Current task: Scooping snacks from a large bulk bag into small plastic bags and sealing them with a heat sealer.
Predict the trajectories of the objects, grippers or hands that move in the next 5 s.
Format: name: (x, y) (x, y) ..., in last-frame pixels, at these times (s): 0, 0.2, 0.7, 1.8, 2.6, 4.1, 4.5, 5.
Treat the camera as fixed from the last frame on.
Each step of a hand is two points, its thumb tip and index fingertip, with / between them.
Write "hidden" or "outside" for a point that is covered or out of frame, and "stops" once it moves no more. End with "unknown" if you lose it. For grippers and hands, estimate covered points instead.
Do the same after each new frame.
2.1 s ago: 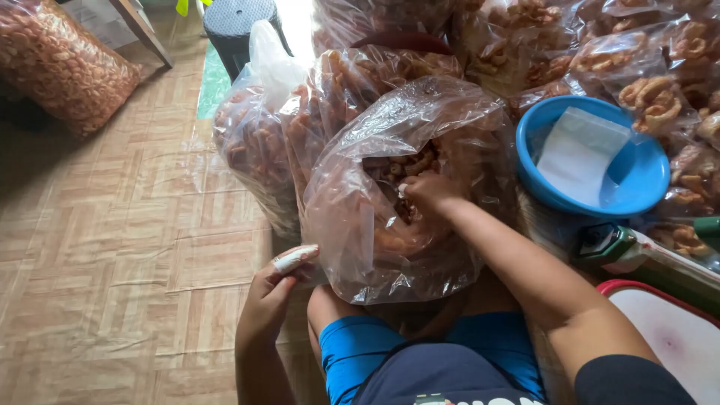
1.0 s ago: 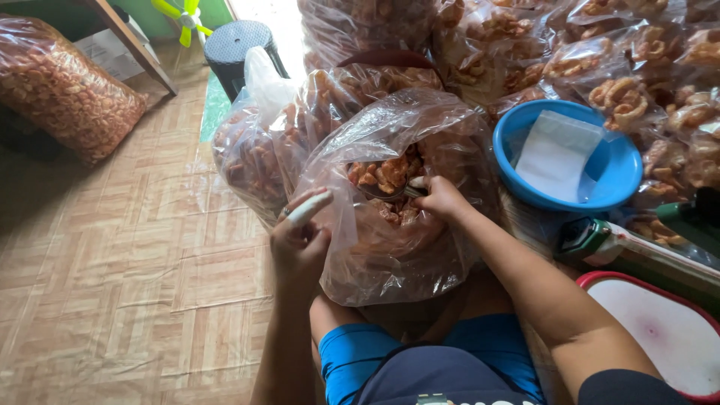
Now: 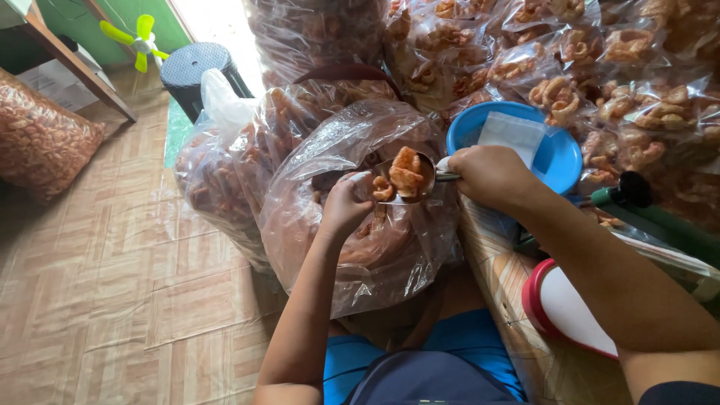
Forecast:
metal scoop: (409, 179) (401, 183) (397, 180) hidden (368, 204) stops
small clear plastic bag: (375, 209) (372, 205) (363, 207) (364, 211) (386, 237) (281, 293) (285, 292) (292, 293)
left hand: (374, 206)/(367, 186) (376, 204)/(366, 193) (360, 202)/(356, 178) (367, 219)/(369, 185) (348, 227)/(318, 198) (253, 309)/(268, 286) (259, 311)/(266, 274) (262, 312)/(269, 274)
right hand: (461, 181)/(457, 180) (448, 183)/(439, 181) (447, 180)/(439, 179) (366, 215)/(370, 168) (422, 217)/(407, 202) (331, 214)/(332, 207) (330, 217)/(335, 213) (329, 208)/(335, 209)

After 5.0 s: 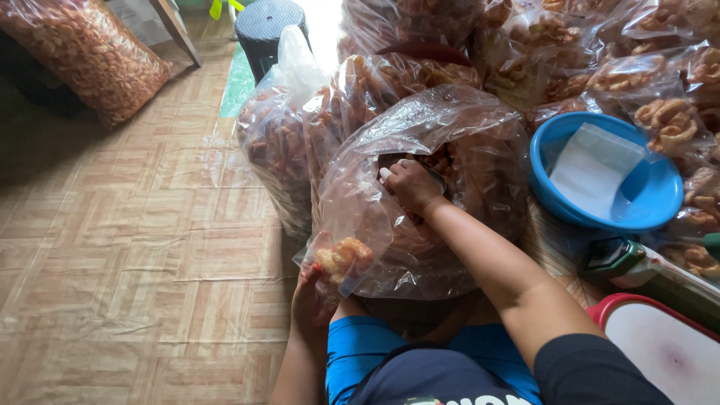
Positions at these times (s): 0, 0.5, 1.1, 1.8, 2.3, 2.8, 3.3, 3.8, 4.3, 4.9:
small clear plastic bag: (343, 256) (396, 237) (492, 257) (647, 318) outside outside outside outside outside (639, 306)
curved fried snack piece: hidden (506, 184) (499, 257) hidden hidden hidden hidden hidden hidden hidden
left hand: (314, 267)/(323, 234) (370, 245)/(370, 215) (469, 249)/(467, 215) (544, 290)/(623, 273) outside outside outside outside outside (626, 244)/(634, 223)
right hand: (387, 183)/(393, 186) (521, 195)/(565, 160) (518, 255)/(537, 216) (713, 303)/(705, 249) outside outside outside outside outside (674, 246)/(649, 226)

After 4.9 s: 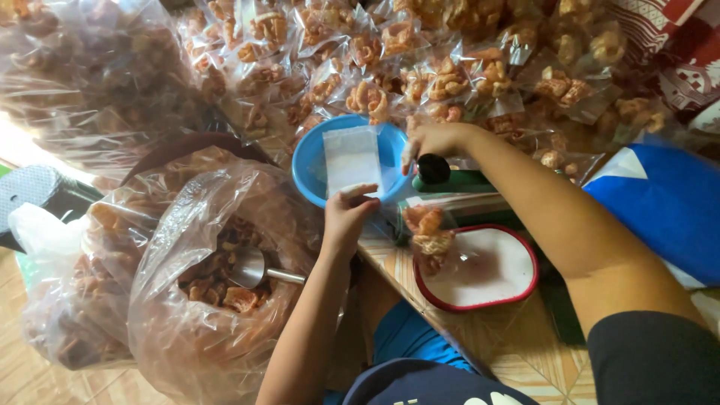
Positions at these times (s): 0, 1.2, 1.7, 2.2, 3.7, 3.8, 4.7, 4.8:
small clear plastic bag: (429, 233) (477, 241) (488, 235) (492, 232) hidden hidden hidden hidden
small clear plastic bag: hidden hidden hidden hidden (345, 185) (343, 186) (381, 203) (391, 226)
green heat sealer: (467, 197) (489, 202) (488, 194) (496, 181) (469, 216) stops
left hand: (383, 204)/(377, 186) (438, 162)/(429, 161) (462, 146)/(438, 161) (461, 142)/(437, 165) (379, 211)/(367, 204) (375, 216)/(362, 216) (362, 198)/(365, 180) (364, 205)/(363, 192)
right hand: (419, 175)/(399, 172) (470, 179)/(459, 174) (514, 198)/(516, 183) (503, 236)/(495, 204) unknown

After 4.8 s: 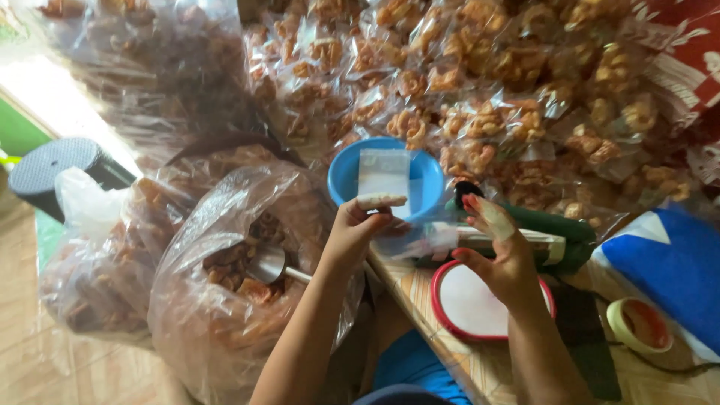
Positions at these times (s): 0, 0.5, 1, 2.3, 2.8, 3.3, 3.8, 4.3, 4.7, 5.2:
metal scoop: (269, 264) (269, 264) (260, 260) (256, 268) (258, 272) (258, 279) (252, 253) (256, 232) stops
small clear plastic bag: (416, 240) (353, 288) (200, 361) (219, 368) (193, 382) (154, 376) (169, 346) (227, 275) (260, 265) (264, 263)
left hand: (394, 216)/(395, 203) (324, 274)/(321, 247) (190, 344)/(163, 327) (173, 364)/(167, 361) (143, 382)/(151, 372) (120, 394)/(146, 356) (154, 344)/(135, 313) (206, 267)/(196, 241) (249, 256)/(243, 243) (255, 255)/(248, 225)
right hand: (449, 254)/(472, 199) (377, 286)/(365, 241) (289, 281)/(295, 272) (259, 251)/(266, 252) (272, 254)/(281, 254) (285, 288)/(266, 282) (286, 253)/(276, 235) (307, 230)/(289, 217) (319, 228)/(302, 207) (308, 232)/(306, 221)

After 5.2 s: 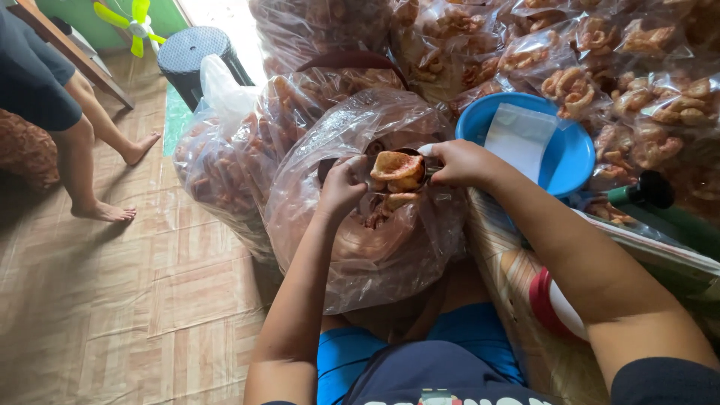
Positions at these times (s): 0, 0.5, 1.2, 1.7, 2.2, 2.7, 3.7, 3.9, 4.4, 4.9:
metal scoop: (398, 169) (389, 169) (382, 182) (385, 201) stops
small clear plastic bag: (371, 199) (376, 191) (357, 189) (398, 193) (466, 209) (505, 253) (502, 245) (504, 249) (513, 243) (505, 248)
left hand: (366, 188)/(367, 157) (370, 183)/(368, 159) (351, 186)/(351, 159) (402, 208)/(397, 168) (504, 253)/(494, 220) (466, 260)/(473, 226) (459, 249)/(455, 211) (459, 249)/(456, 211) (469, 246)/(468, 215) (466, 246)/(469, 206)
right hand: (432, 183)/(430, 171) (412, 163)/(407, 156) (401, 188)/(405, 176) (403, 193)/(415, 162) (503, 217)/(519, 175) (528, 232)/(532, 178) (552, 243)/(571, 203) (548, 248)/(567, 206) (561, 236)/(601, 203) (549, 252)/(575, 217)

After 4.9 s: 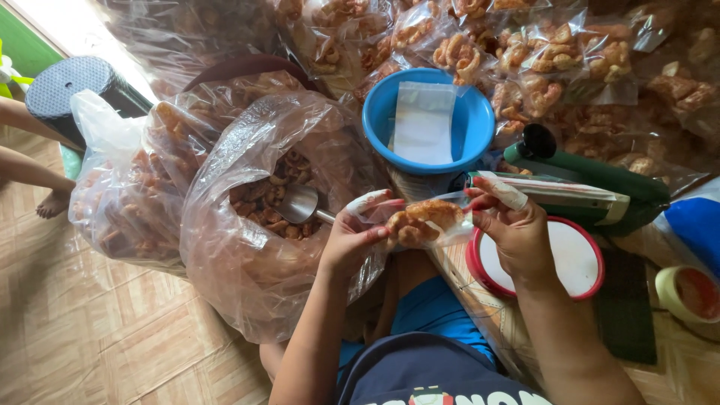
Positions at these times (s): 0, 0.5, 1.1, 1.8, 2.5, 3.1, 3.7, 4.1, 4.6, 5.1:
small clear plastic bag: (425, 223) (456, 231) (541, 243) (536, 247) (552, 234) (548, 223) (568, 234) (577, 241) (544, 212) (516, 217)
left hand: (389, 230)/(384, 190) (433, 245)/(435, 194) (517, 252)/(528, 195) (517, 237)/(535, 203) (529, 273)/(554, 210) (553, 272)/(555, 196) (592, 217)/(599, 184) (595, 218)/(618, 181) (482, 178)/(473, 153) (468, 178)/(466, 153)
right hand: (464, 216)/(478, 178) (492, 242)/(485, 196) (583, 262)/(594, 222) (578, 268)/(574, 219) (569, 237)/(581, 202) (583, 240)/(622, 187) (582, 222)/(608, 199) (597, 226)/(623, 194) (552, 169)/(564, 162) (512, 155)/(491, 148)

